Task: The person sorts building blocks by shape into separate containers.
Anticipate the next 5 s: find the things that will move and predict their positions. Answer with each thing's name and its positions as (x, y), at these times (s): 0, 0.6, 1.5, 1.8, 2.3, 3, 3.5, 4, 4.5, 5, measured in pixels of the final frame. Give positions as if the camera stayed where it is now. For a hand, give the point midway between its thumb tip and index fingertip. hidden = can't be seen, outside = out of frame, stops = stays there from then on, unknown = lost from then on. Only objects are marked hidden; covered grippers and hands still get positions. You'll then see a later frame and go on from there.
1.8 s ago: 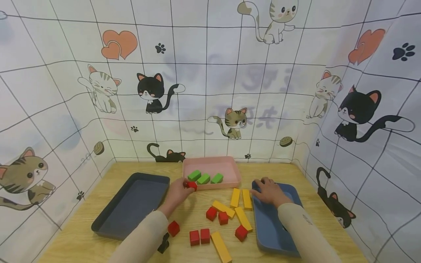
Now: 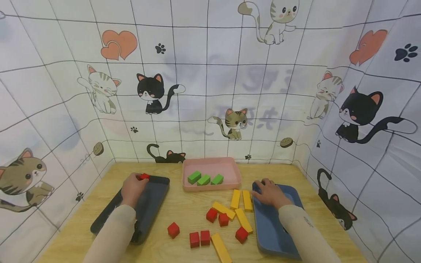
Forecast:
red cube block: (145, 178) (135, 182) hidden hidden (133, 194) stops
left hand: (146, 179) (136, 185) (141, 179) (151, 176) (169, 174) (189, 179) (200, 187) (208, 199) (212, 209) (214, 214)

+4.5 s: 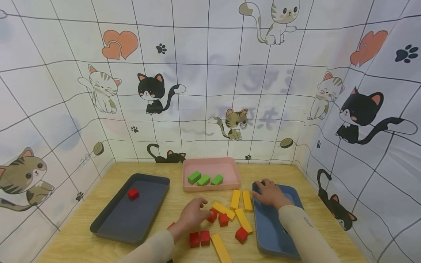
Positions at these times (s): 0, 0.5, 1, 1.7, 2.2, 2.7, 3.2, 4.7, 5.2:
red cube block: (212, 216) (212, 216) (211, 213) (206, 209) (201, 198) (194, 188) (184, 179) (149, 174) (142, 179)
left hand: (212, 209) (214, 214) (212, 215) (209, 211) (204, 201) (196, 191) (186, 181) (149, 176) (142, 183)

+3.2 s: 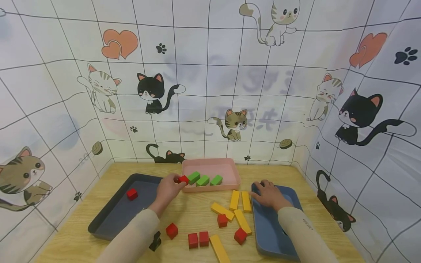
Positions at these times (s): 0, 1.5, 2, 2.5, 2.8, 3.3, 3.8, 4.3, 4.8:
red cube block: (184, 180) (148, 174) (140, 179) (144, 186) (148, 184) stops
left hand: (185, 181) (148, 177) (140, 183) (140, 183) (142, 180) (150, 179) (162, 177) (175, 176) (185, 179)

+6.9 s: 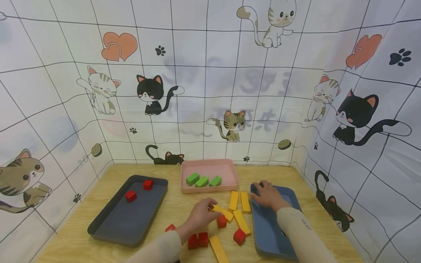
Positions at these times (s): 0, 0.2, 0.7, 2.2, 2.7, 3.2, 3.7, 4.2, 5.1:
red cube block: (222, 221) (222, 221) (222, 221) (221, 220) (219, 217) (214, 207) (205, 195) (194, 185) (170, 173)
left hand: (222, 210) (223, 214) (225, 220) (224, 223) (222, 219) (216, 209) (208, 197) (197, 187) (171, 174)

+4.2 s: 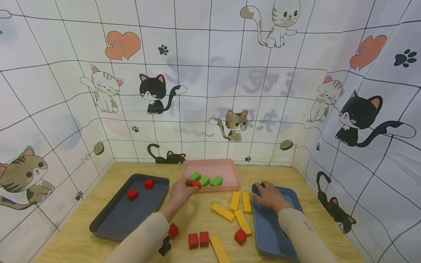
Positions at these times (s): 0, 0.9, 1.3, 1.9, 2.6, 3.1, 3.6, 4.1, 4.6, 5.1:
red cube block: (196, 185) (171, 172) (159, 174) (149, 182) hidden hidden (148, 193) stops
left hand: (198, 186) (173, 173) (160, 175) (149, 185) (154, 182) (165, 178) (175, 179) (183, 181) (196, 185) (214, 194)

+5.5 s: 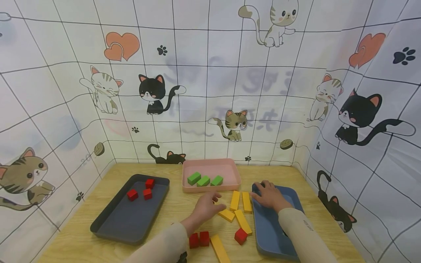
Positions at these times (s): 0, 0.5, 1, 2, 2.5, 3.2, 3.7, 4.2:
red cube block: (241, 235) (241, 235) (241, 235) (241, 235) (240, 234) (234, 223) (225, 207) (214, 195)
left hand: (226, 203) (237, 215) (243, 225) (247, 236) (245, 239) (238, 226) (230, 209) (218, 196)

